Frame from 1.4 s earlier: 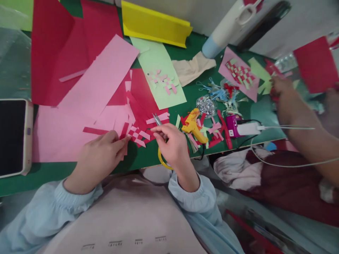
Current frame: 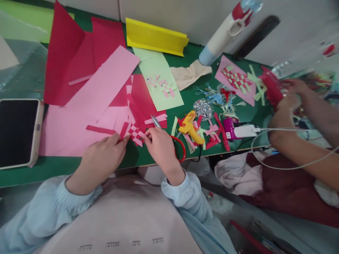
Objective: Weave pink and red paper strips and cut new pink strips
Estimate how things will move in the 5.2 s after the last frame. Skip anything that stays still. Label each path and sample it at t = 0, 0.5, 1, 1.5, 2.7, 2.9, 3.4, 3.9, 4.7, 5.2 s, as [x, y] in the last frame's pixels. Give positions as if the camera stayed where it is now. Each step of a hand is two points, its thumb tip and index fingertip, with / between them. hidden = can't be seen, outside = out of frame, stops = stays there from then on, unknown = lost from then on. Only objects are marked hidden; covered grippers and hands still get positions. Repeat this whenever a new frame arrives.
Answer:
pink and red woven paper piece: [135, 134] [134, 134] [135, 134] [136, 134] [139, 136] [136, 142] [125, 141] [131, 134] [136, 134] [138, 136]
yellow hot glue gun: [189, 126] [189, 126] [189, 126] [188, 124] [169, 130] [159, 133] [152, 138] [183, 137] [182, 147] [179, 146]
left hand: [123, 145]/[126, 138] [121, 144]/[122, 144] [123, 142]/[121, 146] [124, 143]/[126, 142] [139, 139]/[138, 129] [153, 146]/[148, 138] [139, 148]/[141, 140] [127, 134]/[128, 128] [138, 140]/[133, 128] [140, 143]/[138, 132]
right hand: [143, 136]/[145, 138] [142, 139]/[144, 138] [157, 139]/[156, 141] [188, 135]/[195, 125] [167, 143]/[175, 133] [158, 150]/[165, 137] [163, 140]/[152, 149] [192, 141]/[170, 148] [192, 150]/[176, 163] [187, 149]/[173, 163]

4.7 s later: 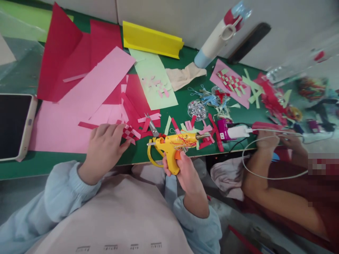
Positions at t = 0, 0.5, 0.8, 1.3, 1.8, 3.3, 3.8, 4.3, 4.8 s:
yellow hot glue gun: [173, 145] [171, 143] [171, 143] [171, 140] [163, 134] [161, 137] [152, 137] [147, 137] [147, 137]
left hand: [130, 138]/[126, 126] [132, 140]/[131, 130] [140, 143]/[136, 132] [130, 144]/[122, 128] [131, 145]/[123, 132] [121, 132]/[122, 135] stops
right hand: [182, 148]/[167, 161] [178, 147]/[164, 161] [176, 148]/[163, 156] [178, 145]/[163, 155] [170, 140]/[156, 153] [169, 143]/[156, 154] [162, 142]/[145, 150] [153, 144]/[143, 150] [153, 144]/[143, 150]

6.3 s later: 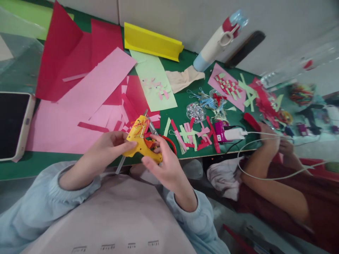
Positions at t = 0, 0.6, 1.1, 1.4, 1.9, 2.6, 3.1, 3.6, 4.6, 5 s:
yellow hot glue gun: [139, 140] [164, 143] [174, 144] [175, 144] [175, 145] [151, 151] [144, 150] [143, 151] [142, 150] [162, 150]
left hand: [140, 143]/[137, 143] [129, 142]/[125, 142] [136, 147]/[131, 142] [135, 146]/[130, 142] [134, 144]/[131, 144] [124, 133]/[121, 138] stops
right hand: [142, 156]/[146, 139] [162, 153]/[159, 156] [185, 155]/[169, 165] [188, 152]/[167, 159] [186, 154]/[172, 167] [156, 159]/[146, 165] [150, 159]/[145, 168] [149, 159]/[147, 172] [149, 156]/[150, 172] [168, 161]/[160, 170]

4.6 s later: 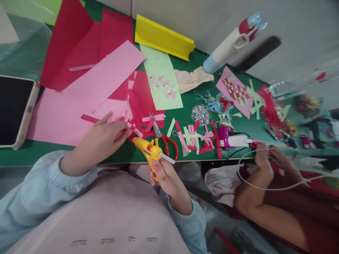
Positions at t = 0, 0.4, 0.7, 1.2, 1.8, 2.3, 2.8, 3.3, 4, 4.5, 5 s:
pink and red woven paper piece: [132, 128] [132, 130] [133, 130] [133, 129] [132, 128] [131, 129] [138, 130] [160, 120] [186, 97] [182, 95] [182, 94]
yellow hot glue gun: [148, 150] [169, 152] [178, 147] [188, 133] [187, 130] [192, 129] [198, 126] stops
left hand: [129, 131]/[126, 137] [128, 131]/[125, 137] [134, 137]/[127, 139] [135, 136]/[132, 138] [131, 133]/[125, 129] [128, 132]/[123, 124] [134, 130]/[128, 121] [159, 126]/[149, 121] [162, 102]/[161, 97] [169, 106]/[170, 96] [169, 104]/[172, 96]
right hand: [151, 156]/[150, 171] [172, 163]/[161, 171] [180, 156]/[175, 158] [189, 139]/[196, 135] [184, 139]/[190, 137] [181, 135]/[183, 133] [143, 132]/[145, 122] [156, 116]/[158, 120] [183, 99]/[183, 103] [179, 97]/[182, 103] [178, 96]/[181, 102]

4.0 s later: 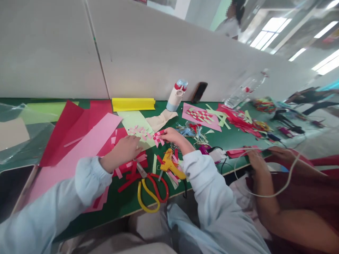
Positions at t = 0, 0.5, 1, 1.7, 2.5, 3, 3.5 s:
left hand: [141, 147]/[140, 142] [149, 147]/[149, 139] [148, 145]/[150, 138] [150, 145]/[151, 135] [147, 151]/[148, 144] [128, 165]/[129, 156] [76, 189]/[81, 176]
right hand: [158, 138]/[159, 141] [156, 137]/[160, 140] [155, 136]/[159, 140] [161, 139]/[164, 141] [161, 137]/[162, 141] [162, 137]/[161, 141] [135, 159]/[134, 161]

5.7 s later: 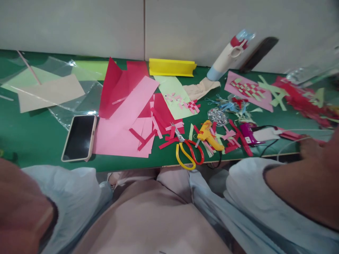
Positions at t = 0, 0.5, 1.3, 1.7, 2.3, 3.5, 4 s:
long narrow pink paper sheet: [134, 103] [134, 103] [134, 103] [134, 103] [134, 103] [131, 105] [133, 94]

